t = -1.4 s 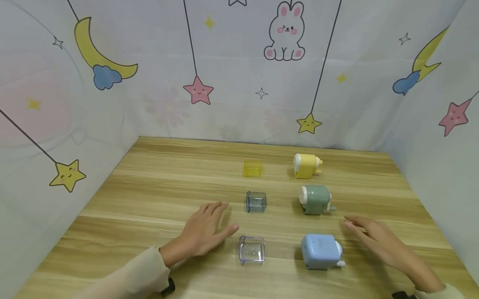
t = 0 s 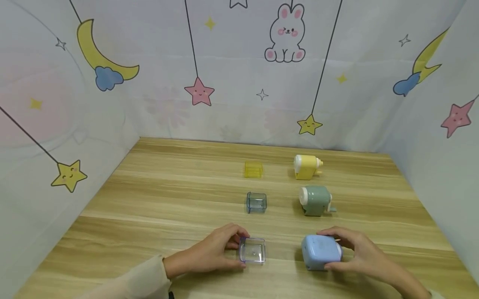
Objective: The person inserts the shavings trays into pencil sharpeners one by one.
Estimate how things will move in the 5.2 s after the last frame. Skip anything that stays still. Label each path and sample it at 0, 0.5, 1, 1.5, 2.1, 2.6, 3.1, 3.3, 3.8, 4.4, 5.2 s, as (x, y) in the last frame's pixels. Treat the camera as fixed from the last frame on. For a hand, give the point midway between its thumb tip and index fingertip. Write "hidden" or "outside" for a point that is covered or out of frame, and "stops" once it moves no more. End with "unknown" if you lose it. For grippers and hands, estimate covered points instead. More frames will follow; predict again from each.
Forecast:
clear shavings tray: (253, 251) (255, 251) (260, 252) (263, 253) (267, 254) (272, 255) (277, 256) (280, 256) (284, 255) (289, 255) (293, 255)

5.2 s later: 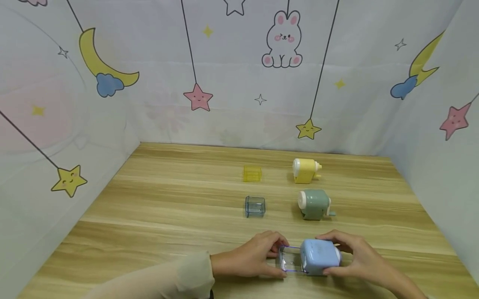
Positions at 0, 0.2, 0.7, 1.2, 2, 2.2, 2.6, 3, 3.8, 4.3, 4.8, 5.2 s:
left hand: (283, 258) (284, 258) (286, 258) (289, 259) (291, 259) (292, 259) (292, 259) (293, 258) stops

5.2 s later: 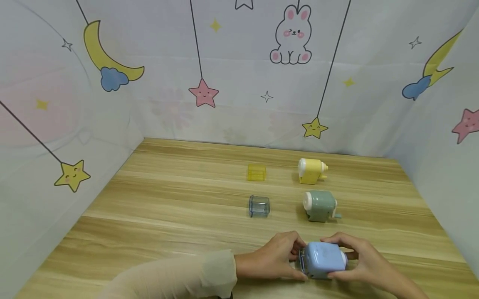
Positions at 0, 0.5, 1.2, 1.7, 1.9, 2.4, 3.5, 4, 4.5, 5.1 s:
left hand: (301, 260) (302, 261) (304, 261) (305, 261) (306, 261) (305, 262) (303, 259) (289, 252) (271, 244) (251, 229)
right hand: (320, 257) (320, 256) (320, 256) (320, 256) (321, 256) (320, 255) (326, 244) (337, 235) (340, 238) (342, 229)

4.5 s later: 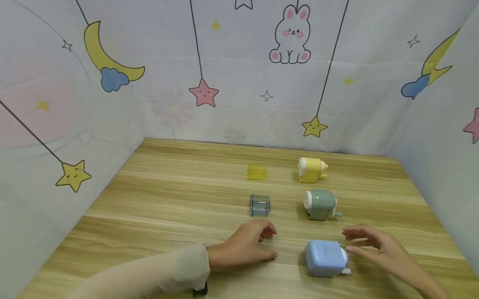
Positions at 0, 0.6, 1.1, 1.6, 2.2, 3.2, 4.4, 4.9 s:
left hand: (272, 242) (252, 228) (246, 215) (248, 205) (250, 202) (251, 203) (255, 203) (258, 204)
right hand: (340, 236) (342, 227) (340, 217) (330, 204) (320, 198) stops

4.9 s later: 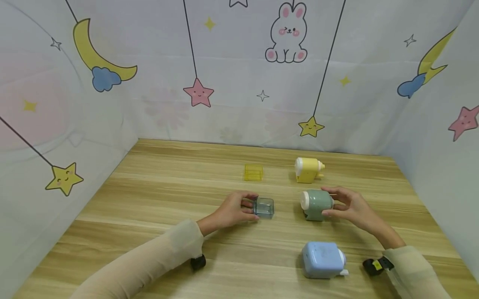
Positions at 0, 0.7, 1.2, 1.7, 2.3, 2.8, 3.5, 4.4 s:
translucent gray-green shavings tray: (264, 208) (267, 209) (269, 208) (270, 208) (273, 209) (274, 209) (278, 208) (282, 209)
left hand: (254, 206) (257, 206) (258, 206) (260, 207) (263, 207) (264, 207) (268, 207) (272, 207)

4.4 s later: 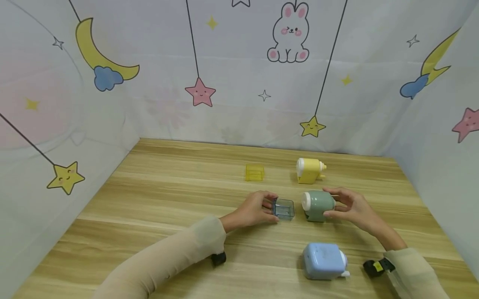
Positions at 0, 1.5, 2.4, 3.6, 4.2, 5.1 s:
translucent gray-green shavings tray: (283, 209) (293, 209) (297, 210) (299, 210) (301, 210) (303, 211)
left hand: (273, 207) (283, 208) (287, 208) (293, 207) (295, 208) (301, 208)

